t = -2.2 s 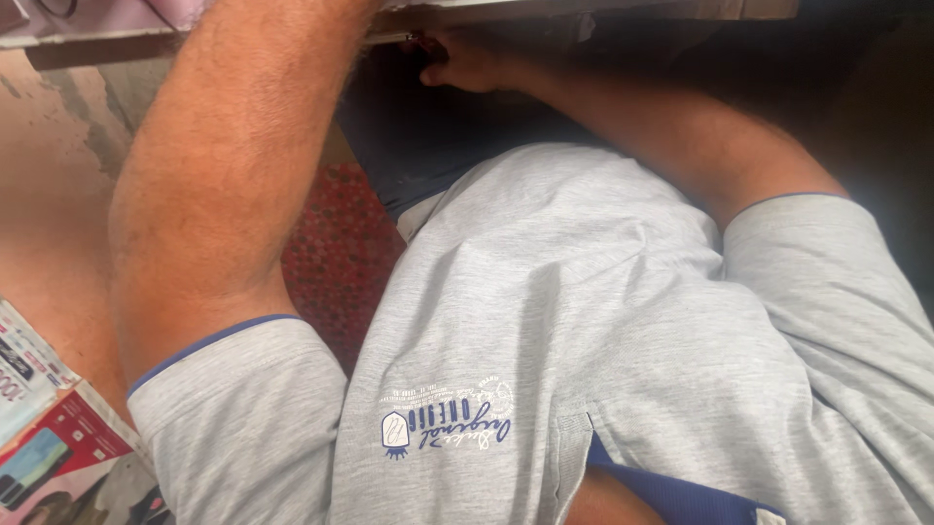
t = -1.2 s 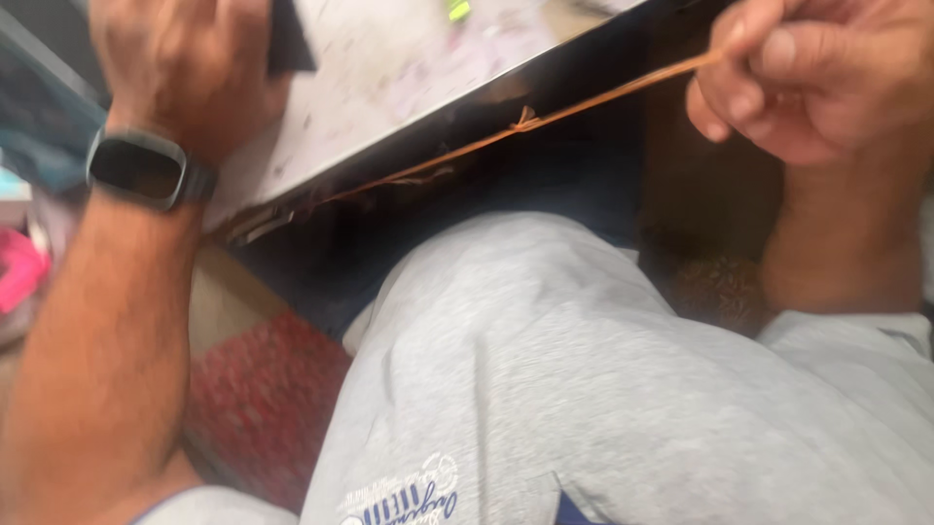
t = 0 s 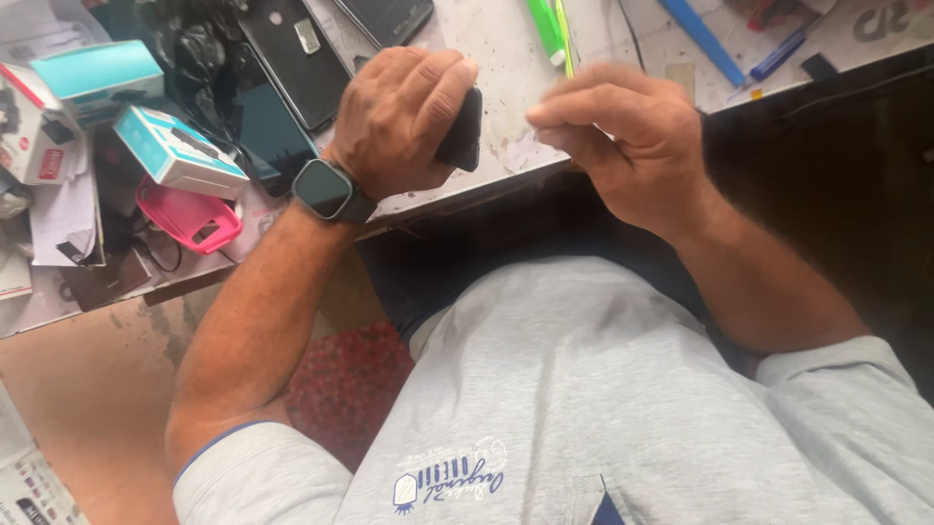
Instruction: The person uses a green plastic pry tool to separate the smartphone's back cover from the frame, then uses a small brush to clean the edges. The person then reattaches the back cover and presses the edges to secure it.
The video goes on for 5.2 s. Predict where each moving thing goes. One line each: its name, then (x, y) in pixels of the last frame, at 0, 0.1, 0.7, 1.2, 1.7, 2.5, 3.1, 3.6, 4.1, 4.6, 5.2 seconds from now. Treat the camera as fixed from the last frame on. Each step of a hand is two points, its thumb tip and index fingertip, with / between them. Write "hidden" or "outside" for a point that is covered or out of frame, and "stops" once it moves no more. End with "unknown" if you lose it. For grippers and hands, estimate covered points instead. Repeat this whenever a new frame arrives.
left hand: (458, 113)/(466, 63) (466, 115)/(464, 60) (501, 131)/(479, 60) (506, 129)/(481, 63) (490, 129)/(477, 65) (488, 139)/(479, 67) (480, 134)/(472, 68) (480, 131)/(474, 65) (478, 129)/(467, 66) (487, 133)/(467, 64) (493, 133)/(477, 63)
right hand: (542, 130)/(537, 122) (531, 131)/(529, 121) (512, 134)/(533, 113) (499, 131)/(521, 121) (498, 124)/(516, 116) (489, 120)/(506, 117) (491, 118)/(510, 125) (488, 111)/(506, 119) stops

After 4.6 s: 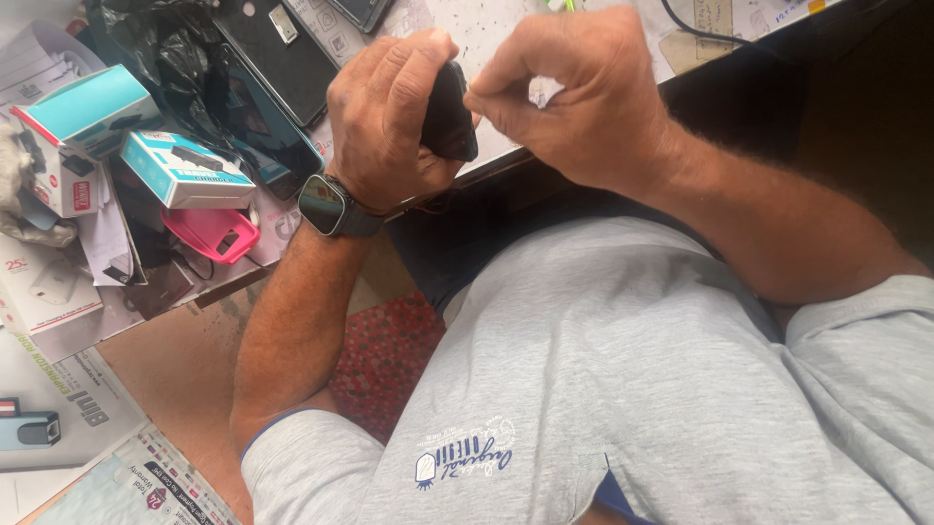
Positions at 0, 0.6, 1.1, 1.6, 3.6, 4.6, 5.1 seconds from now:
black smartphone: (448, 109) (453, 105) (447, 102) (451, 102) (455, 30) (444, 42) (436, 58)
orange string with small pin: hidden hidden hidden hidden (565, 121) (568, 125) (592, 121)
left hand: (481, 102)/(444, 35) (489, 101)/(455, 30) (489, 98)/(443, 19) (490, 93)/(451, 21) (453, 28)/outside (444, 13)/outside (424, 25)/(419, 38)
right hand: (469, 92)/(488, 95) (470, 85)/(494, 92) (482, 74)/(504, 86) (473, 75)/(491, 80) (511, 4)/(546, 29) (481, 27)/(500, 13) (517, 21)/(524, 25)

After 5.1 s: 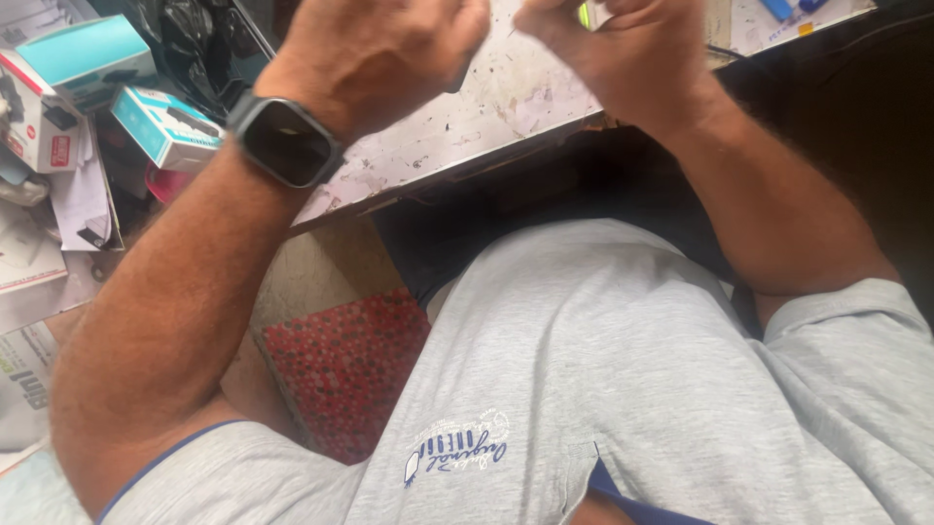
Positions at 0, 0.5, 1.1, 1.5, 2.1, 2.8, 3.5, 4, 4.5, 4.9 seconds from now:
black smartphone: (445, 51) (321, 35) (310, 45) (272, 46) (324, 49) (439, 100) (452, 102) (453, 99) (444, 98) (445, 103)
left hand: (436, 18)/(430, 30) (443, 34)/(446, 21) (436, 39)/(438, 28) (398, 9)/(394, 36) (410, 7)/(386, 30) (474, 95)/(428, 13) (490, 90)/(447, 24) (480, 86)/(446, 21) (471, 86)/(432, 18) (473, 92)/(431, 32)
right hand: (528, 24)/(535, 28) (559, 28)/(563, 22) (532, 90)/(526, 85) (548, 145)/(495, 76) (562, 139)/(516, 75) (513, 97)/(519, 77) (474, 94)/(488, 81) (466, 81)/(486, 80) (475, 51)/(487, 67) (464, 85)/(480, 72)

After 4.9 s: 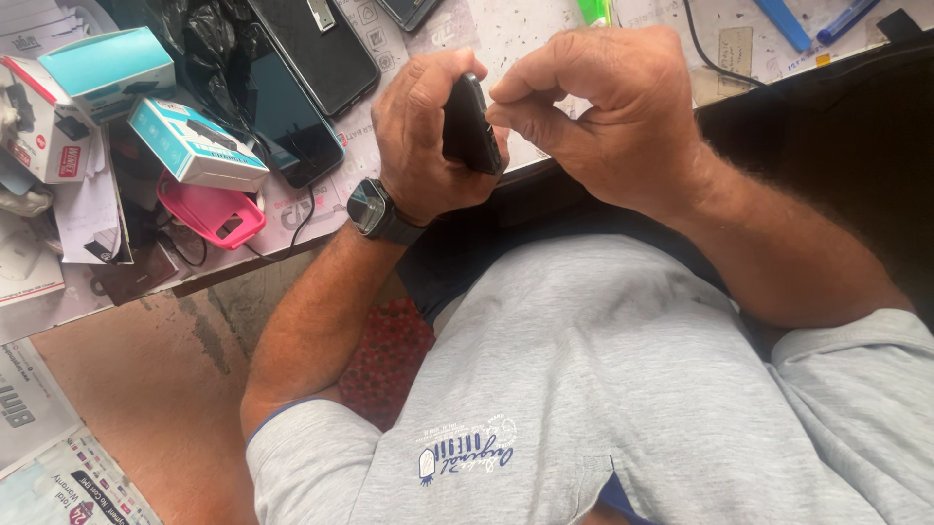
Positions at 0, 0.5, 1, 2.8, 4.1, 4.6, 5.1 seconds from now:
black smartphone: (471, 124) (441, 130) (418, 127) (398, 122) (449, 123) (462, 135) (464, 151)
white pen with blue tip and orange cord: hidden hidden hidden hidden outside outside (653, 147)
left hand: (496, 114)/(464, 58) (497, 123)/(432, 69) (478, 133)/(406, 75) (457, 116)/(385, 52) (492, 105)/(421, 49) (511, 139)/(467, 55) (493, 220)/(512, 120)
right hand: (496, 109)/(513, 98) (593, 236)/(599, 219) (633, 187)/(663, 144) outside (603, 69)/(604, 39) (598, 75)/(596, 55) (558, 137)/(569, 114)

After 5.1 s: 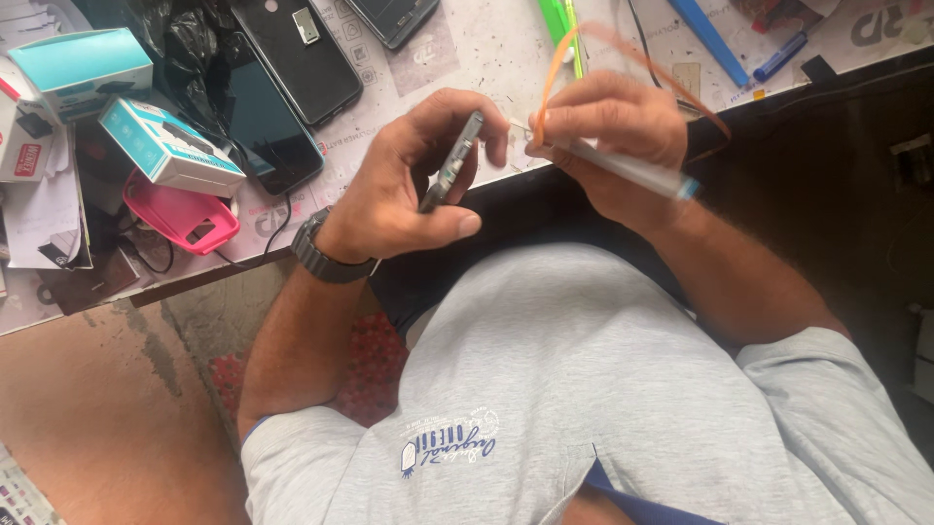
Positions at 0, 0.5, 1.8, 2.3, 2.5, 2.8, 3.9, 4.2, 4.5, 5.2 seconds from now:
black smartphone: (451, 162) (462, 164) (472, 165) (477, 164) (477, 164) (477, 164) (481, 163) (478, 164) (474, 161) (467, 160)
white pen with blue tip and orange cord: (613, 162) (617, 157) (611, 184) (619, 167) (629, 146) (619, 139) (579, 169) (554, 174) (523, 173) (515, 111)
left hand: (477, 224)/(493, 136) (485, 224)/(511, 137) (498, 191)/(501, 112) (497, 188)/(505, 109) (498, 188)/(505, 109) (496, 187)/(506, 109) (498, 187)/(510, 103) (498, 188)/(510, 101) (500, 183)/(503, 100) (487, 176)/(495, 102)
right hand: (532, 152)/(542, 133) (542, 143)/(547, 134) (523, 176)/(532, 157) (536, 170)/(528, 153) (546, 158)/(534, 143) (537, 161)/(532, 141) (510, 164)/(520, 151) (509, 149)/(520, 148) (507, 138)/(511, 145) (493, 140)/(521, 141)

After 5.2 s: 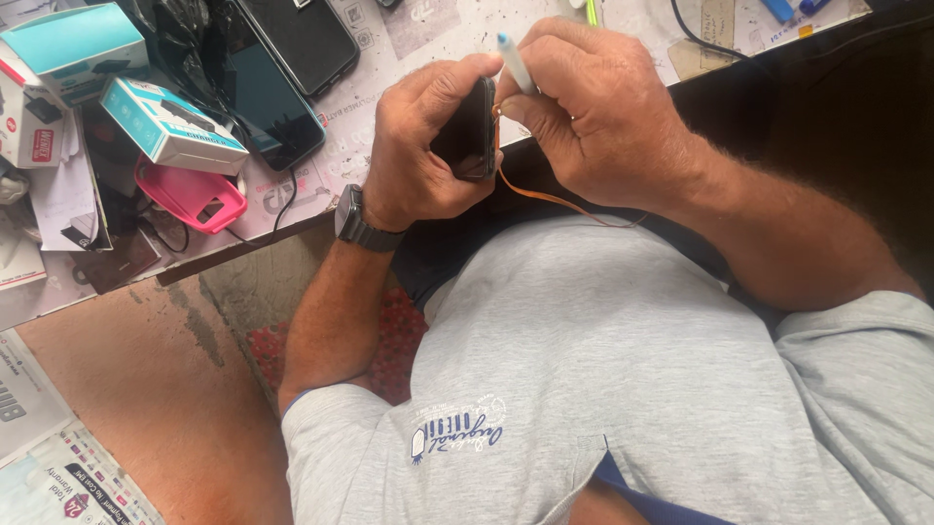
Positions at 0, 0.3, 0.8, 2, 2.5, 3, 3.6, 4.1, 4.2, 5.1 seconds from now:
black smartphone: (468, 128) (466, 126) (470, 129) (475, 129) (476, 131) (479, 138) (473, 147) (467, 155) (466, 156) (441, 203)
white pen with blue tip and orange cord: (518, 70) (528, 65) (526, 51) (520, 52) (518, 52) (517, 54) (538, 57) (532, 71) (532, 71) hidden
left hand: (492, 146)/(497, 59) (492, 148)/(494, 55) (490, 147)/(498, 58) (488, 146)/(501, 59) (490, 147)/(504, 62) (492, 154)/(505, 68) (498, 159)/(504, 76) (498, 166)/(494, 82) (500, 167)/(495, 81) (460, 227)/(475, 148)
right hand: (494, 105)/(526, 105) (503, 97)/(524, 101) (501, 103)/(529, 113) (505, 99)/(530, 110) (505, 99)/(533, 111) (508, 108)/(540, 113) (520, 113)/(542, 122) (504, 130)/(520, 134) (502, 128)/(519, 133) (603, 199)/(607, 147)

